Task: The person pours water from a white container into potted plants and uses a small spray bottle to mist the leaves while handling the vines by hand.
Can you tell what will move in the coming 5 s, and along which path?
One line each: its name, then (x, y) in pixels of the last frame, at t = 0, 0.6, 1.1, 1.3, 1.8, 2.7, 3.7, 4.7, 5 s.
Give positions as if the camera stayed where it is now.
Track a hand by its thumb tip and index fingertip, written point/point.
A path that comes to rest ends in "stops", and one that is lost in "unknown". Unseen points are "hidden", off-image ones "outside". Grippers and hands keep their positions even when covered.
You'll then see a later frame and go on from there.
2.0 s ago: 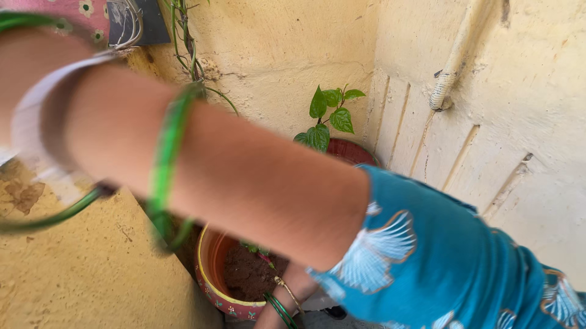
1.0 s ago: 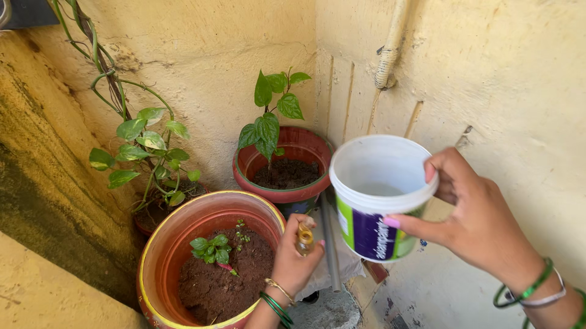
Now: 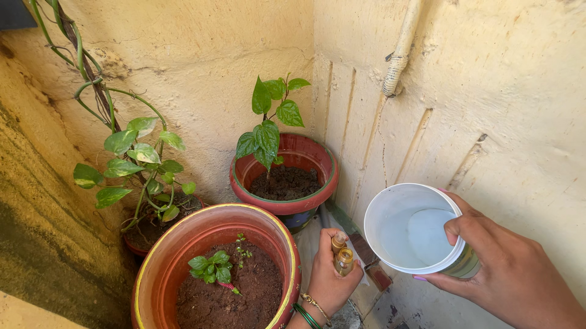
white Asian Paints plastic tub: (419, 231) (409, 224) (400, 221) (397, 221) (398, 220) (398, 215) (397, 214) (398, 214) (363, 188)
small amber spray bottle: (343, 263) (348, 265) (350, 263) (348, 263) (346, 262) (346, 261) (346, 261) (348, 261) (327, 256)
gold spray pump cap with tube: (339, 241) (343, 243) (344, 241) (343, 240) (341, 239) (342, 239) (342, 239) (343, 240) (321, 236)
left hand: (359, 262)/(343, 238) (362, 264)/(347, 240) (363, 263)/(348, 236) (363, 261)/(346, 236) (360, 261)/(344, 236) (360, 262)/(344, 235) (360, 261)/(345, 234) (361, 262)/(345, 235) (342, 256)/(324, 231)
right hand: (431, 272)/(459, 239) (424, 266)/(444, 230) (416, 262)/(434, 228) (413, 261)/(429, 228) (414, 261)/(426, 228) (415, 257)/(427, 224) (414, 255)/(427, 224) (416, 254)/(439, 221) (383, 236)/(418, 193)

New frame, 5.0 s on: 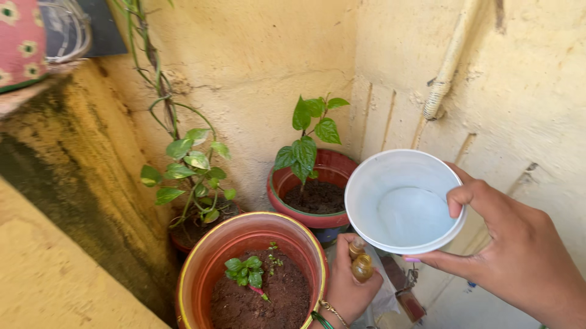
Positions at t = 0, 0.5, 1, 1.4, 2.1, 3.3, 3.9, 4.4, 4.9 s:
white Asian Paints plastic tub: (405, 203) (282, 184) (9, 182) hidden hidden hidden hidden hidden hidden
small amber spray bottle: (362, 269) (243, 237) (179, 253) (164, 258) hidden (329, 218) (355, 221) (364, 232) (352, 224)
gold spray pump cap with tube: (356, 248) (234, 223) (191, 233) (153, 242) hidden (330, 197) (406, 158) (373, 215) (357, 212)
left hand: (377, 270)/(360, 243) (267, 231)/(241, 214) (200, 248)/(177, 226) (187, 255)/(162, 242) (190, 262)/(156, 242) (345, 224)/(323, 168) (367, 230)/(351, 177) (377, 241)/(366, 185) (367, 232)/(337, 177)
right hand: (424, 252)/(463, 212) (298, 229)/(334, 157) unknown

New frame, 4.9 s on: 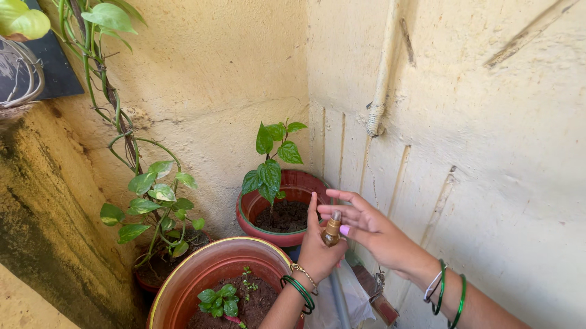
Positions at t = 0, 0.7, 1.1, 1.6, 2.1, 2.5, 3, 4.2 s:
small amber spray bottle: (331, 237) (327, 241) (306, 221) (286, 234) (291, 233) (299, 233) (298, 235) (269, 235)
gold spray pump cap with tube: (333, 224) (330, 228) (300, 203) (272, 225) (277, 228) (284, 229) (283, 230) (254, 228)
left hand: (345, 243)/(312, 194) (337, 244)/(307, 202) (292, 213)/(288, 192) (178, 233)/(174, 230) (170, 255)/(168, 263) (175, 259)/(170, 266) (174, 260)/(171, 263) (173, 259)/(170, 261)
right hand: (340, 229)/(329, 196) (328, 228)/(333, 208) (297, 230)/(301, 189) (274, 249)/(260, 215) (285, 241)/(263, 220) (294, 241)/(270, 225) (289, 243)/(265, 223) (260, 244)/(238, 217)

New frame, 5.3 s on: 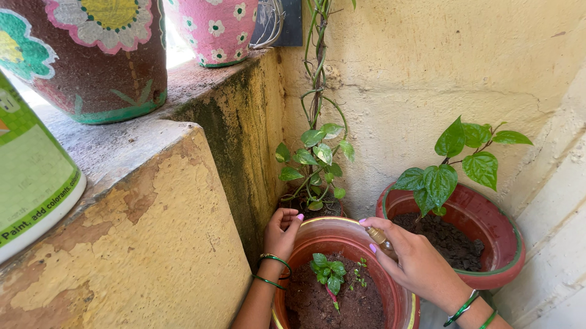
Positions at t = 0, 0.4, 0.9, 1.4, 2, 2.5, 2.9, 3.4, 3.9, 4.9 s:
small amber spray bottle: (388, 249) (387, 248) (370, 255) (361, 266) (369, 292) (397, 299) (404, 291) (404, 279) (417, 257) (361, 192)
gold spray pump cap with tube: (375, 234) (373, 233) (358, 242) (347, 252) (351, 280) (375, 287) (383, 277) (386, 264) (405, 240) (359, 172)
right hand: (376, 252)/(364, 216) (373, 249)/(363, 216) (361, 259)/(346, 225) (355, 272)/(335, 239) (358, 300)/(334, 272) (387, 310)/(358, 283) (393, 299)/(365, 265) (397, 287)/(368, 248) (403, 259)/(395, 221) (355, 181)/(356, 158)

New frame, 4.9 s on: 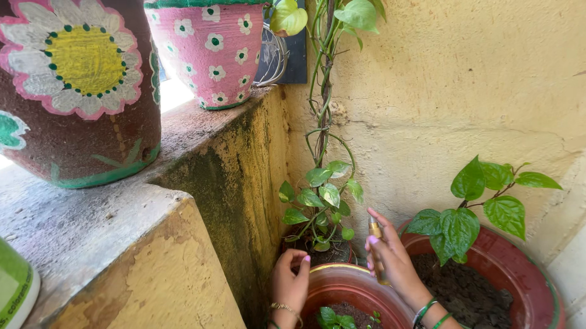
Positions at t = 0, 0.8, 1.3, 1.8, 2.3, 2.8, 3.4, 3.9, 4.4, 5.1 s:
gold spray pump cap with tube: (375, 228) hidden hidden hidden hidden (342, 229) (345, 234) (342, 237) (345, 232) (353, 228)
left hand: (307, 260)/(304, 258) (294, 246)/(290, 234) (294, 248)/(290, 234) (296, 249)/(295, 236) (299, 251)/(300, 238) (311, 250)/(310, 245) (311, 253)/(313, 247) (321, 257)/(326, 250) stops
right hand: (371, 239)/(371, 210) (338, 245)/(327, 218) (331, 244)/(321, 221) (333, 246)/(323, 223) (338, 247)/(328, 224) (343, 239)/(339, 218) (347, 242)/(343, 223) (342, 243)/(337, 228) (346, 238)/(342, 223) (353, 235)/(352, 217)

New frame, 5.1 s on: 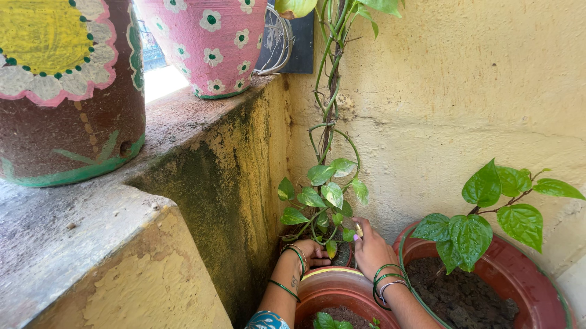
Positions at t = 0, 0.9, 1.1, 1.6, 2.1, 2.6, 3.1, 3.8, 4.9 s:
small amber spray bottle: hidden hidden hidden (361, 235) (374, 232) (377, 233) hidden hidden hidden
gold spray pump cap with tube: (358, 230) (359, 226) (360, 226) (360, 224) (374, 219) (376, 220) hidden hidden hidden
left hand: (319, 255)/(324, 249) (318, 238)/(323, 241) (326, 229)/(331, 220) (334, 238)/(335, 223) (333, 240)/(336, 226) (318, 240)/(317, 225) (319, 245)/(316, 226) stops
right hand: (358, 238)/(357, 219) (357, 236)/(357, 210) (358, 235)/(359, 213) (358, 235)/(360, 209) (368, 227)/(376, 206) (369, 229)/(379, 206) (352, 238)/(352, 214) (350, 242)/(352, 217) (349, 238)/(355, 208)

